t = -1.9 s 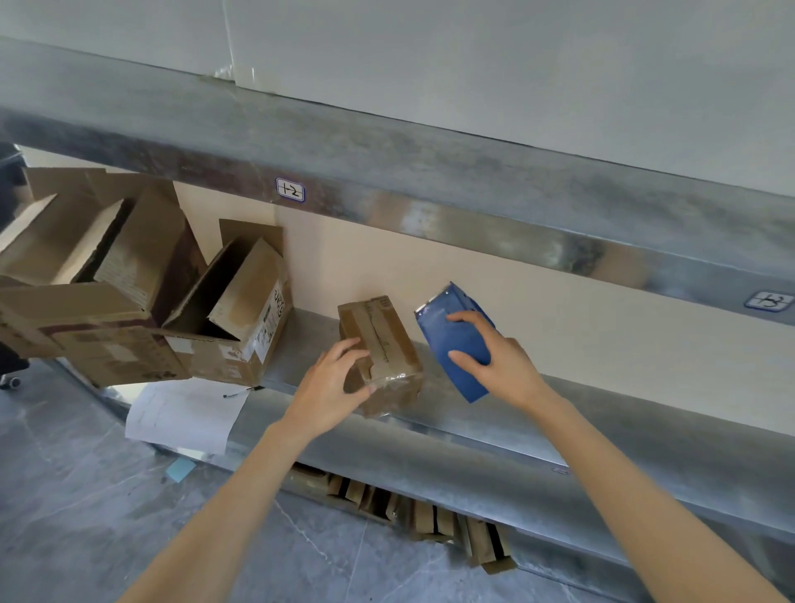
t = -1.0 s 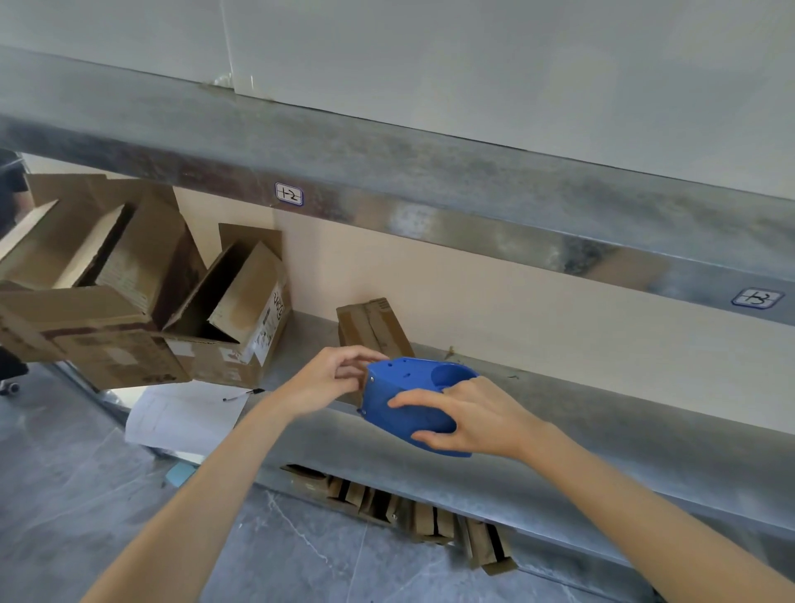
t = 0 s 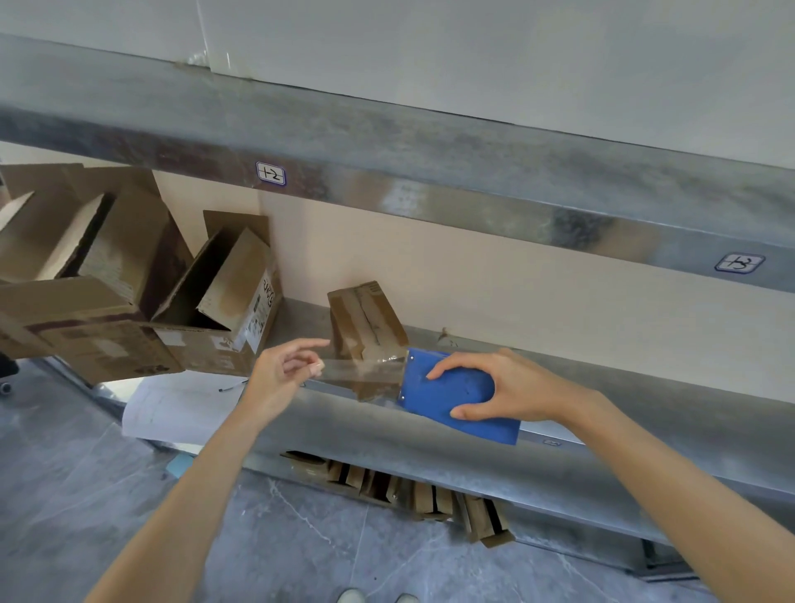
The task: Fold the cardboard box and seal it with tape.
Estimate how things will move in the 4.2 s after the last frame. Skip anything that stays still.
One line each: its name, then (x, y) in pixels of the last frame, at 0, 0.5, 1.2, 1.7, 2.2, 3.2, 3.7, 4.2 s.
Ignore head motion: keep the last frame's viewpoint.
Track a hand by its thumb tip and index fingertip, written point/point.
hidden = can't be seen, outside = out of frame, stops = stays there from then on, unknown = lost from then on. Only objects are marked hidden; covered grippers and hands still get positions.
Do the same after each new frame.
small taped cardboard box: (369, 338) (369, 338) (369, 338) (361, 327) (362, 325) (367, 321) (352, 331) (341, 329)
blue tape dispenser: (457, 395) (465, 389) (462, 388) (460, 387) (457, 386) (463, 381) (441, 388) (423, 382)
left hand: (321, 369)/(331, 347) (342, 372)/(347, 344) (351, 373)/(357, 341) (350, 359)/(354, 354) (355, 377)/(353, 351) (366, 382)/(360, 347) (350, 385)/(344, 349) (343, 384)/(337, 331)
right hand: (449, 408)/(429, 376) (457, 398)/(439, 371) (454, 398)/(438, 371) (451, 396)/(436, 367) (448, 396)/(433, 367) (452, 389)/(437, 362) (432, 398)/(413, 369) (421, 396)/(402, 371)

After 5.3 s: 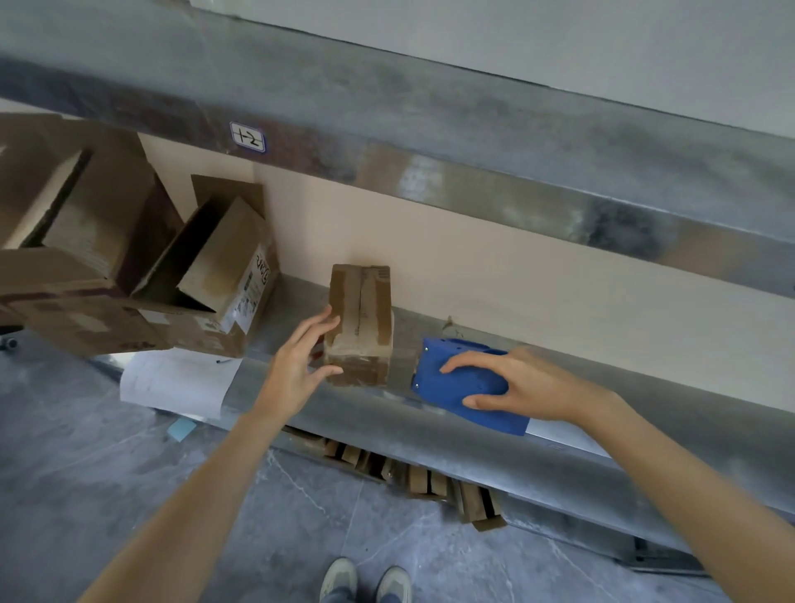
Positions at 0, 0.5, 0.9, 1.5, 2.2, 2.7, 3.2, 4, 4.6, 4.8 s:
blue tape dispenser: (470, 384) (444, 366) (440, 367) (454, 348) (459, 346) stops
left hand: (342, 372)/(339, 320) (341, 372)/(337, 320) (345, 375)/(338, 321) (350, 373)/(340, 318) (349, 373)/(340, 319) (349, 373)/(342, 319) (347, 362)/(343, 316) (349, 351)/(345, 323) (334, 343)/(344, 321) (332, 343)/(343, 320)
right hand: (464, 396)/(443, 370) (432, 373)/(412, 348) (418, 369)/(402, 345) (440, 354)/(440, 324) (445, 364)/(440, 318) (405, 361)/(409, 309) (374, 362)/(378, 326) (367, 350)/(378, 332) (387, 340)/(378, 326) (391, 341)/(377, 326)

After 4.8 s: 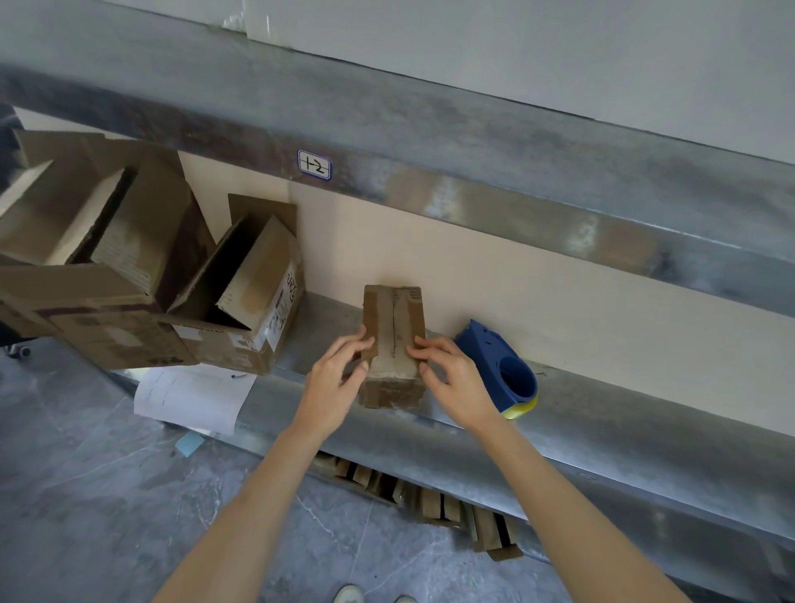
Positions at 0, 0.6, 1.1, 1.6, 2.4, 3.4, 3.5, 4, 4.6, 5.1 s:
left hand: (364, 363)/(375, 340) (357, 367)/(372, 339) (363, 364)/(373, 343) (385, 375)/(374, 337) (382, 365)/(376, 340) (375, 385)/(376, 338) (371, 384)/(373, 337) (340, 378)/(332, 341) (379, 396)/(333, 340) (334, 347)/(325, 320)
right hand: (423, 363)/(409, 347) (433, 369)/(411, 349) (420, 364)/(414, 354) (396, 378)/(410, 355) (395, 367)/(411, 352) (419, 391)/(409, 351) (416, 389)/(404, 352) (368, 405)/(376, 367) (408, 377)/(403, 336) (421, 399)/(416, 356)

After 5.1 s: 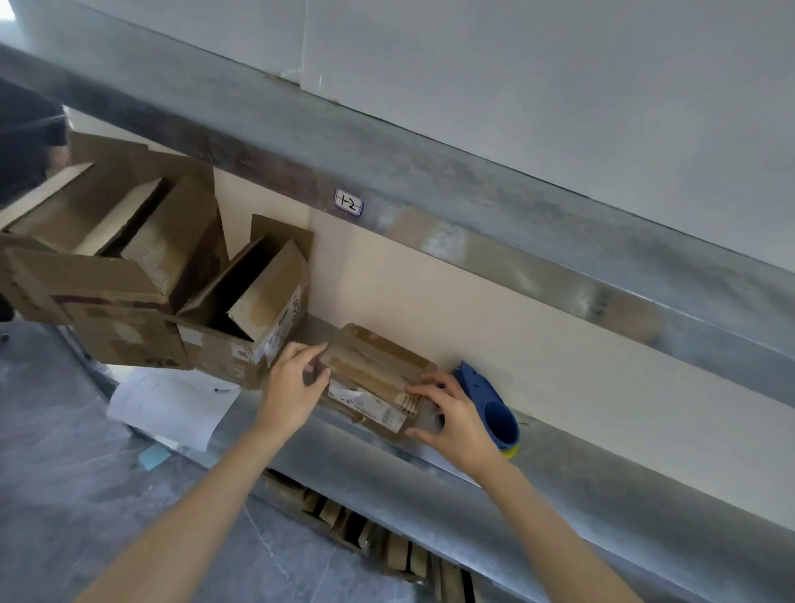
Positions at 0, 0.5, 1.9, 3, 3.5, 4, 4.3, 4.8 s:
small taped cardboard box: (375, 378) (390, 370) (417, 368) (425, 395) (405, 387) stops
blue tape dispenser: (489, 409) (489, 409) (478, 411) (478, 372) (431, 394) (429, 422) (428, 431) (429, 429)
left hand: (329, 370)/(325, 342) (381, 387)/(344, 351) (367, 377)/(353, 339) (363, 371)/(355, 335) (362, 355)/(372, 324) (361, 373)/(393, 363) (361, 385)/(386, 382) (360, 383)/(386, 381)
right hand: (407, 432)/(406, 389) (414, 405)/(420, 363) (464, 423)/(472, 383) (464, 387)/(456, 322) (419, 407)/(404, 355) (423, 425)/(400, 394) (417, 434)/(397, 400) (417, 438)/(403, 397)

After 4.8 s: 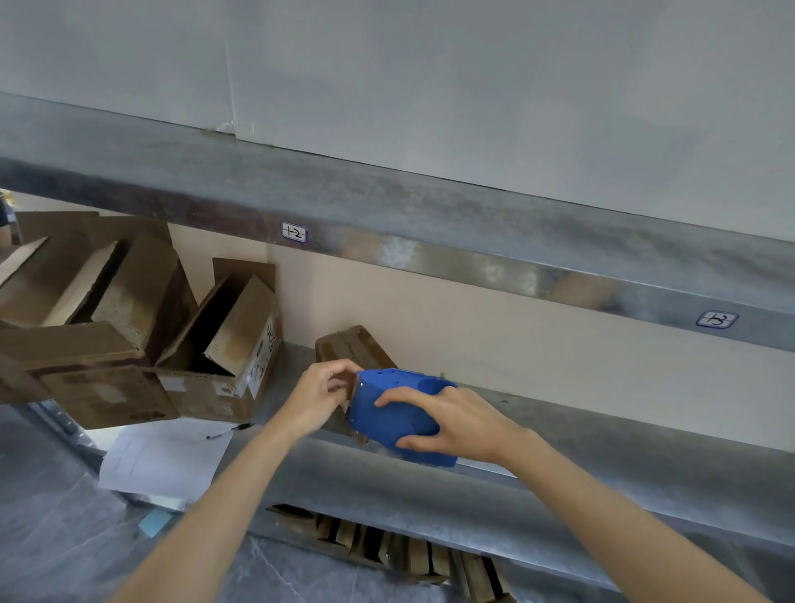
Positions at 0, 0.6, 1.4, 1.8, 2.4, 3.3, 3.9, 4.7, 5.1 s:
blue tape dispenser: (402, 414) (442, 413) (448, 433) (446, 433) (443, 431) (441, 429) (441, 426) (440, 421) (440, 419)
left hand: (341, 393)/(364, 386) (331, 392)/(343, 378) (349, 416)/(351, 385) (353, 414)/(354, 385) (357, 411)/(356, 392) (348, 410)/(348, 391) (357, 419)/(349, 392) (353, 409)/(350, 389) (389, 426)/(357, 391)
right hand: (399, 428)/(380, 395) (438, 428)/(419, 393) (439, 441)/(419, 408) (435, 442)/(417, 407) (432, 440)/(415, 406) (430, 437)/(414, 404) (430, 434)/(414, 401) (428, 429)/(413, 395) (427, 428)/(412, 394)

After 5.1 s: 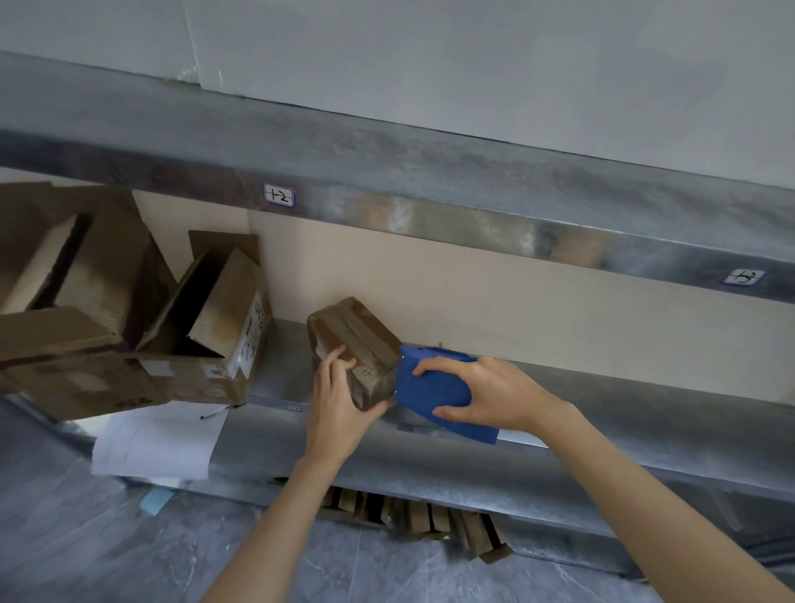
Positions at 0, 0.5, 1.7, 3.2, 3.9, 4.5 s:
blue tape dispenser: (446, 392) (405, 408) (470, 400) (448, 369) (438, 373) (455, 366)
left hand: (391, 400)/(356, 366) (336, 401)/(333, 370) (344, 405)/(338, 359) (354, 404)/(338, 358) (355, 404)/(341, 354) (352, 393)/(341, 355)
right hand: (433, 402)/(415, 367) (396, 418)/(372, 387) (462, 412)/(431, 374) (435, 387)/(429, 341) (423, 382)/(426, 333) (379, 388)/(380, 355)

